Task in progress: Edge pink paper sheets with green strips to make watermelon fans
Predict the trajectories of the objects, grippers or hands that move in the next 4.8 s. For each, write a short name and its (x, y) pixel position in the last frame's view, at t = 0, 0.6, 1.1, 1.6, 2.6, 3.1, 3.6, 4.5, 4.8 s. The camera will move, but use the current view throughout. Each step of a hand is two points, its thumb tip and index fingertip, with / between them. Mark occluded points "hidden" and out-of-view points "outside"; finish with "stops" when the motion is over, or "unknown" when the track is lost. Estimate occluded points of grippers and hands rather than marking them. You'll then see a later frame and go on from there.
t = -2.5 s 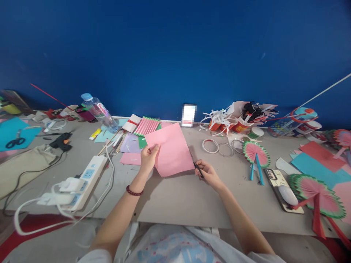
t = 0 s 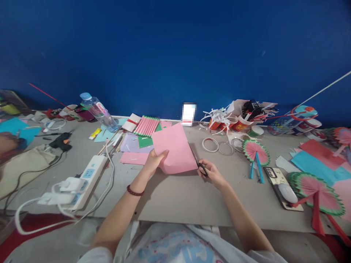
left hand: (169, 150)/(168, 147) (171, 154)/(173, 151) (173, 154)/(175, 152) (171, 153)/(169, 149) (171, 155)/(169, 152) (178, 159)/(173, 152) stops

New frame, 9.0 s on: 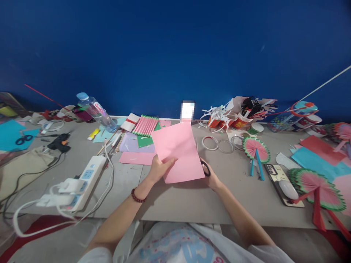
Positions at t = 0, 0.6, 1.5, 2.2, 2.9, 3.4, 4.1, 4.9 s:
black-handled scissors: (202, 162) (203, 162) (203, 163) (207, 155) (210, 149) stops

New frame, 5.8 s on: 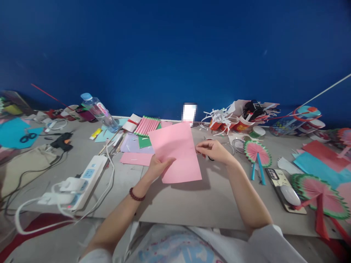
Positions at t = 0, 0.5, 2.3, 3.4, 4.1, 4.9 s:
pink paper sheet with green edges: (176, 152) (177, 153) (186, 172) (187, 182) stops
left hand: (175, 158)/(172, 152) (176, 159)/(173, 155) (170, 164)/(167, 166) (183, 164)/(186, 163) (184, 164)/(185, 163) (183, 165)/(183, 167)
right hand: (196, 149)/(194, 152) (198, 150)/(197, 153) (201, 155)/(199, 154) (190, 163)/(186, 164) (191, 163)/(187, 162) (190, 166)/(188, 164)

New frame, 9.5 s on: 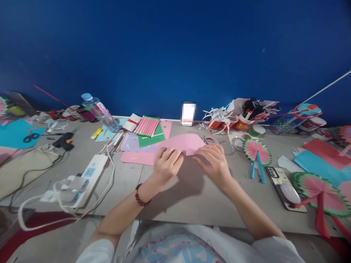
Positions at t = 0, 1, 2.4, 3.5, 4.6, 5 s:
pink paper sheet with green edges: (184, 145) (197, 130) (197, 161) (187, 172) stops
left hand: (183, 155)/(184, 157) (194, 151)/(200, 146) (189, 150)/(196, 149) (185, 160)/(186, 158) stops
right hand: (195, 156)/(194, 155) (211, 153)/(204, 154) (202, 148)/(198, 149) (194, 159)/(190, 159) stops

